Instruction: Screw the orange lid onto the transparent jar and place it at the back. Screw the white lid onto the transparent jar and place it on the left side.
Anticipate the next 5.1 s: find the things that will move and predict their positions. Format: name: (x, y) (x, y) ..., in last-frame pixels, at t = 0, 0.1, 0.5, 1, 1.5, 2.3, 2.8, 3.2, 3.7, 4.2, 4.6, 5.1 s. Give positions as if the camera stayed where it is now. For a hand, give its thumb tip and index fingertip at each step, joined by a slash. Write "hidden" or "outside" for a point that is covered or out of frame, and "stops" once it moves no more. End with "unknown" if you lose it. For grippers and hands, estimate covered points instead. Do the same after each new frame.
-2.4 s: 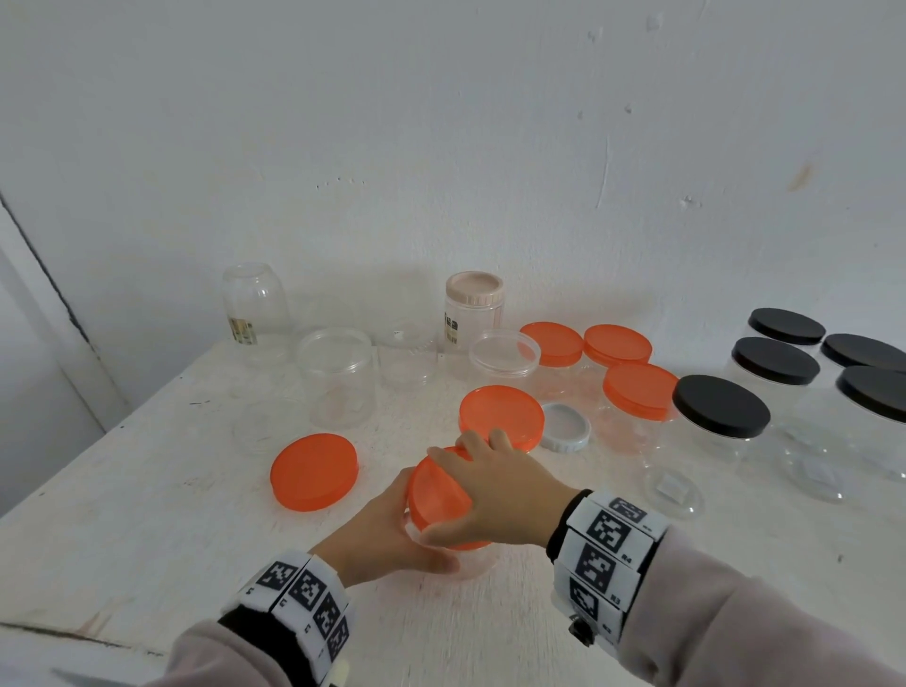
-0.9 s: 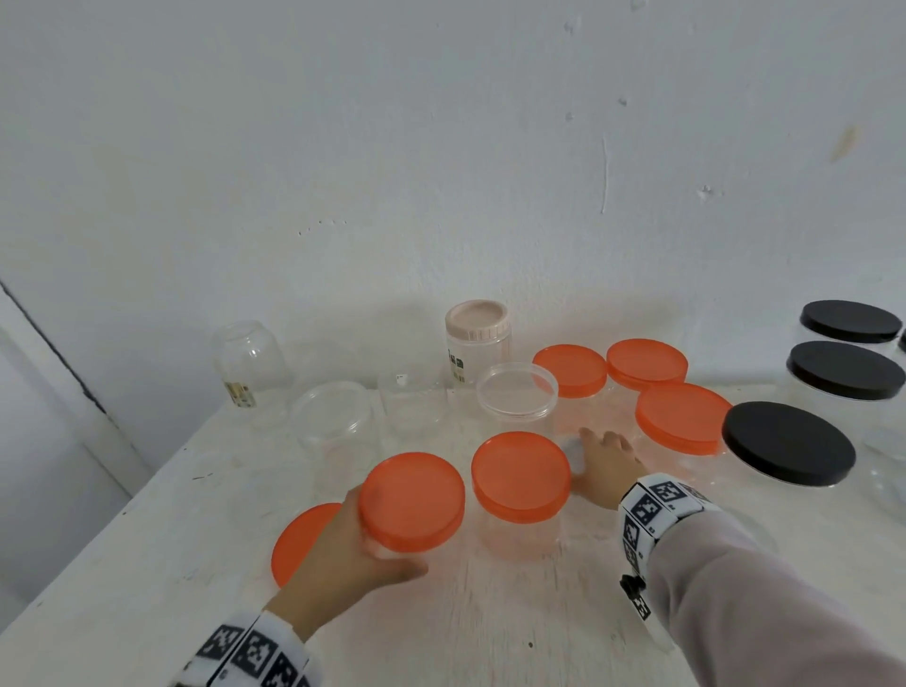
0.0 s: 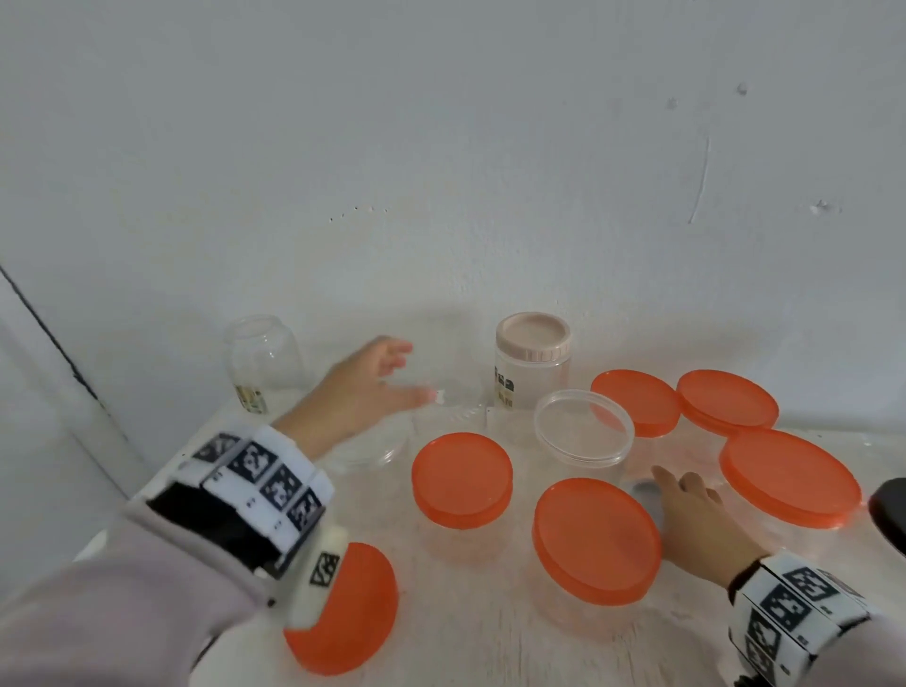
white lid: (648, 499) (644, 495) (636, 487) (633, 487) (642, 499) (659, 543) (630, 647) outside outside outside outside outside
tall clear jar with label: (268, 371) (268, 371) (276, 364) (264, 368) (198, 372) (282, 525) (410, 585) (481, 595) (488, 630) (482, 634) (485, 635) (488, 641)
left hand: (436, 392)/(411, 345) (386, 342)/(366, 311) (290, 330)/(253, 298) (280, 353)/(232, 310) (210, 344)/(126, 303) (162, 582)/(231, 583) outside/(413, 643) outside/(445, 592) outside/(461, 545) outside/(464, 531) outside/(462, 536) outside/(463, 541)
right hand: (630, 534)/(656, 461) (634, 524)/(655, 459) (639, 522)/(651, 463) (637, 521)/(649, 463) (628, 537)/(657, 460) (579, 515)/(610, 388) (532, 553)/(541, 403) (520, 617)/(481, 438) (503, 680)/(429, 514) (503, 668)/(406, 523) (511, 668)/(402, 530) (423, 686)/(452, 547)

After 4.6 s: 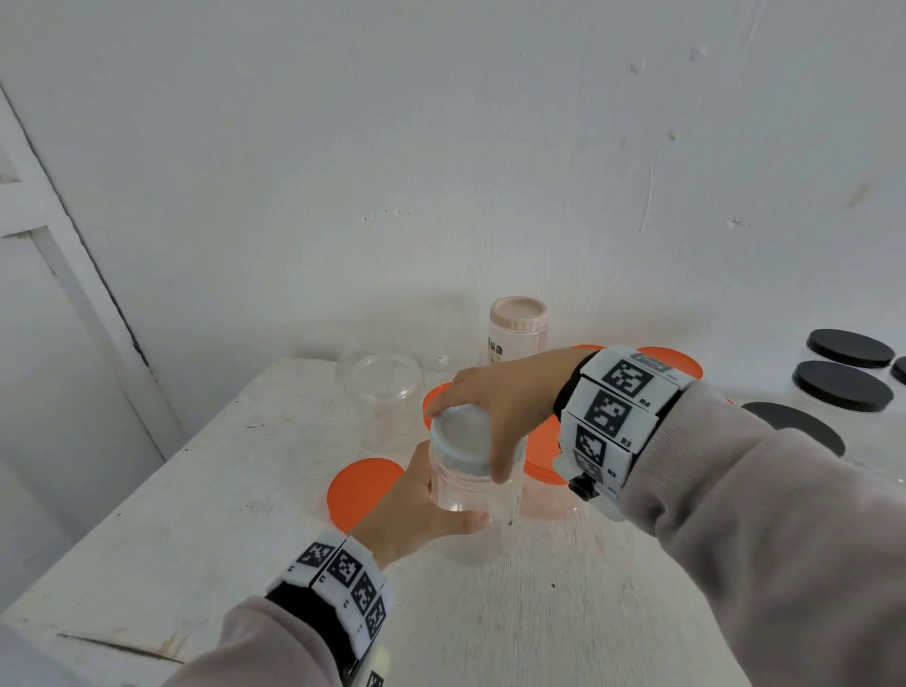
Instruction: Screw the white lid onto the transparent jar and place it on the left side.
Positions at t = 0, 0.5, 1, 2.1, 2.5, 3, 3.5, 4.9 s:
white lid: (476, 438) (477, 440) (476, 440) (477, 444) (476, 444) (475, 448) (467, 440) (171, 386)
tall clear jar with label: (474, 503) (476, 504) (475, 504) (477, 506) (475, 506) (475, 510) (471, 504) (202, 433)
left hand: (493, 516)/(461, 434) (494, 519)/(462, 433) (493, 518)/(462, 433) (493, 518)/(460, 433) (492, 519)/(460, 435) (495, 521)/(461, 432) (493, 515)/(460, 431) (209, 430)/(166, 382)
right hand: (489, 479)/(424, 412) (438, 481)/(455, 428) (436, 472)/(458, 419) (437, 476)/(456, 422) (460, 485)/(431, 418) (450, 483)/(435, 416) (436, 474)/(434, 407) (276, 375)/(304, 349)

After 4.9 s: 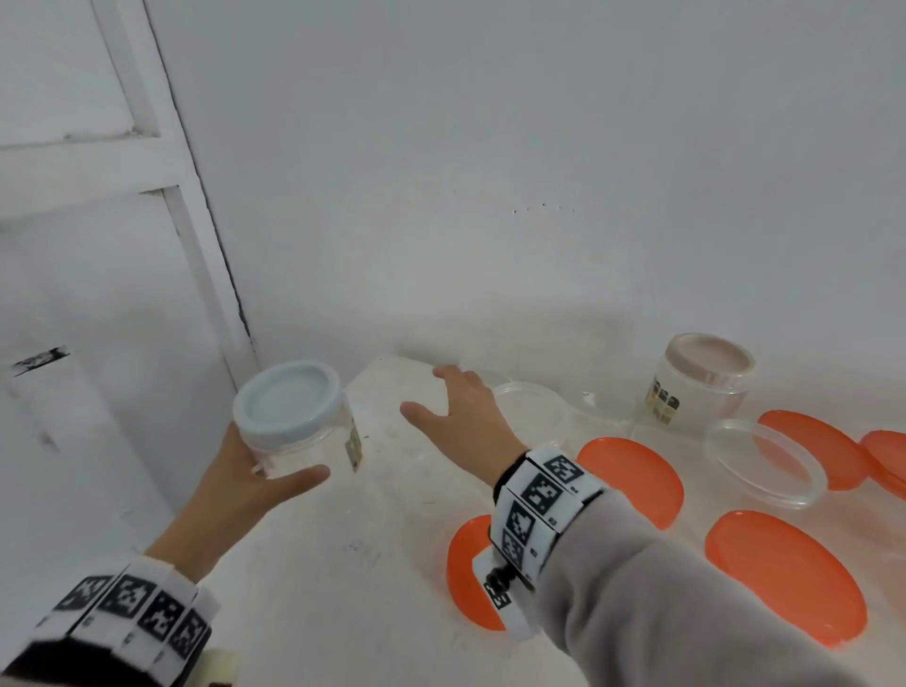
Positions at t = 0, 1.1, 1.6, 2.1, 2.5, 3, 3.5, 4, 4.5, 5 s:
white lid: (289, 401) (311, 387) stops
tall plain clear jar: (460, 371) (499, 360) (462, 356) (511, 360) (598, 457) (639, 588) (622, 621) (667, 666) outside outside
clear plastic lid: hidden (431, 484) (431, 484) (434, 490) (436, 495) (439, 502) (488, 435) (665, 552) (709, 647) (714, 654)
left hand: (330, 470)/(281, 390) (340, 452)/(290, 398) (349, 453)/(290, 383) (441, 440)/(425, 381) (468, 484)/(431, 433) (480, 487)/(430, 437) (537, 452)/(448, 394) (729, 630)/(620, 461) outside/(684, 539) outside/(665, 520)
right hand: (405, 401)/(433, 368) (465, 376)/(520, 356) (428, 372)/(484, 358) (541, 333)/(540, 376) (659, 470)/(605, 477) (703, 622)/(648, 615) outside/(637, 566) outside/(672, 581) outside/(676, 581) outside/(679, 567)

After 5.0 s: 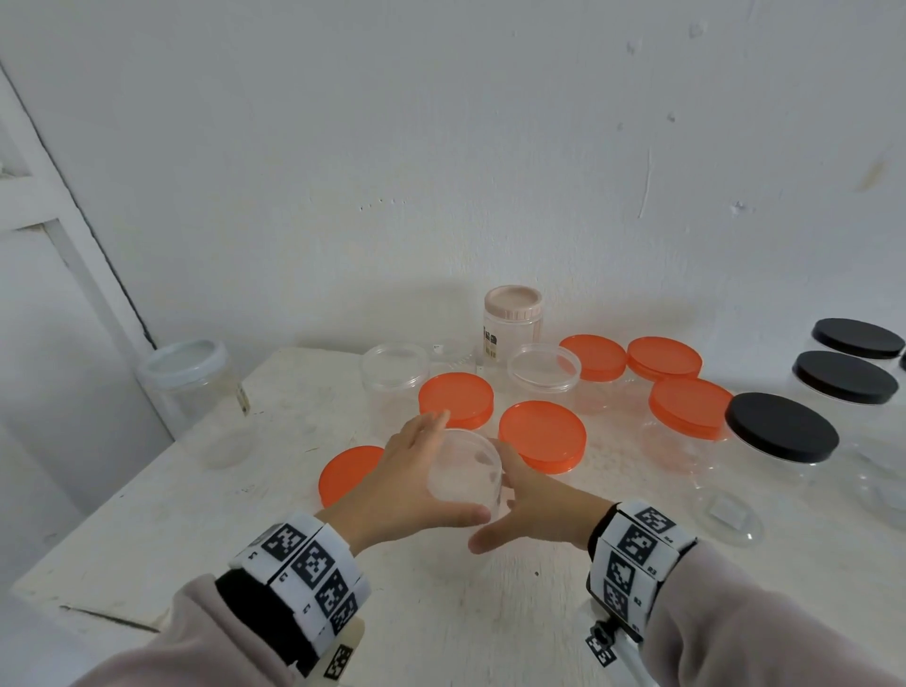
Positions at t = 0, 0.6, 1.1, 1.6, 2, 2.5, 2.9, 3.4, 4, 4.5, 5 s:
tall plain clear jar: (463, 517) (452, 524) (451, 525) (450, 527) (450, 527) (451, 527) (451, 527) (450, 528) (451, 530) (638, 498) (630, 447)
clear plastic lid: (460, 472) (446, 479) (445, 477) (446, 480) (445, 481) (447, 481) (447, 480) (447, 479) (445, 486) (639, 460) (636, 404)
left hand: (491, 517)/(447, 404) (461, 541)/(434, 443) (464, 539)/(437, 442) (465, 541)/(439, 440) (463, 542)/(436, 443) (464, 544)/(435, 443) (464, 543)/(445, 445) (467, 543)/(437, 447) (429, 548)/(434, 454) (386, 494)/(354, 441) (389, 498)/(344, 439)
right hand: (466, 545)/(471, 440) (429, 529)/(410, 443) (412, 523)/(420, 445) (416, 521)/(406, 454) (437, 526)/(397, 444) (440, 530)/(400, 449) (420, 527)/(416, 447) (416, 523)/(419, 437) (417, 522)/(441, 433) (578, 486)/(598, 416) (586, 421)/(618, 376)

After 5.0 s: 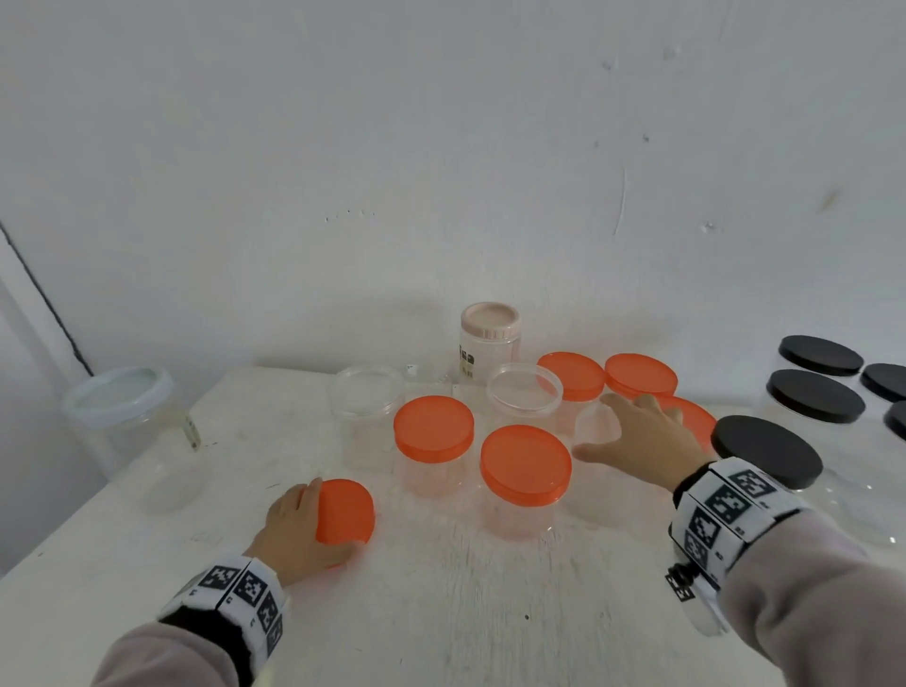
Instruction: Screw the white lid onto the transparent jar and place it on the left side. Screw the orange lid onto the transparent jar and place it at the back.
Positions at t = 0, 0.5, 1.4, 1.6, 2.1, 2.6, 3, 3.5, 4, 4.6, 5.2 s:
orange lid: (335, 517) (334, 518) (330, 505) (328, 505) (333, 498) (328, 484) (340, 482) (393, 508) (451, 538) (444, 546) (439, 553)
short clear jar: (429, 380) (429, 380) (418, 373) (418, 371) (417, 338) (445, 484) (435, 541) (447, 543) (451, 576) (444, 590) (442, 592)
left hand: (362, 538)/(310, 472) (364, 542)/(311, 473) (371, 540)/(311, 468) (372, 540)/(311, 468) (372, 521)/(311, 464) (364, 492)/(320, 468) (371, 476)/(349, 466) (427, 517)/(399, 474) (483, 578)/(432, 472) (451, 616)/(394, 465) (449, 622)/(420, 513)
right hand: (572, 448)/(601, 399) (473, 379)/(488, 343) (398, 404)/(405, 359) (408, 409)/(403, 360) (418, 374)/(422, 292) (457, 517)/(473, 460) (438, 584)/(465, 492) (460, 610)/(475, 497) (458, 611)/(465, 504) (455, 601)/(436, 465) (444, 604)/(394, 497)

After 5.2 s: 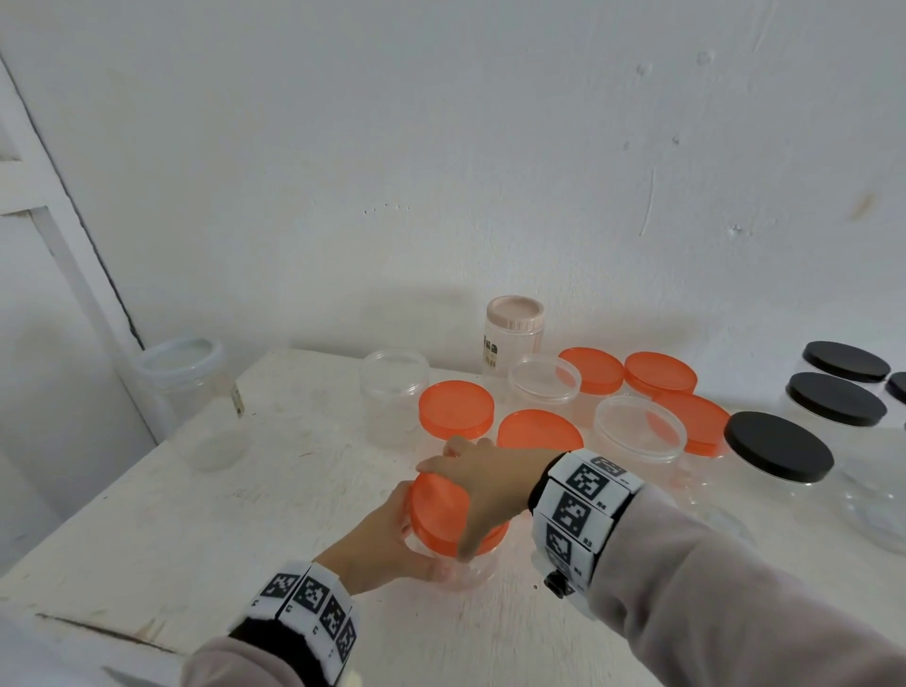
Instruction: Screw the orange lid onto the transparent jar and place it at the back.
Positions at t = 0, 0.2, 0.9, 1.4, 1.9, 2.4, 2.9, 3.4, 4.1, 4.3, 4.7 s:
right hand: (459, 562)/(417, 466) (442, 561)/(432, 466) (421, 547)/(449, 470) (432, 558)/(439, 474) (460, 539)/(425, 483) (468, 560)/(416, 478) (448, 568)/(425, 469) (455, 570)/(417, 472) (438, 563)/(431, 467) (424, 554)/(440, 461) (414, 544)/(452, 457)

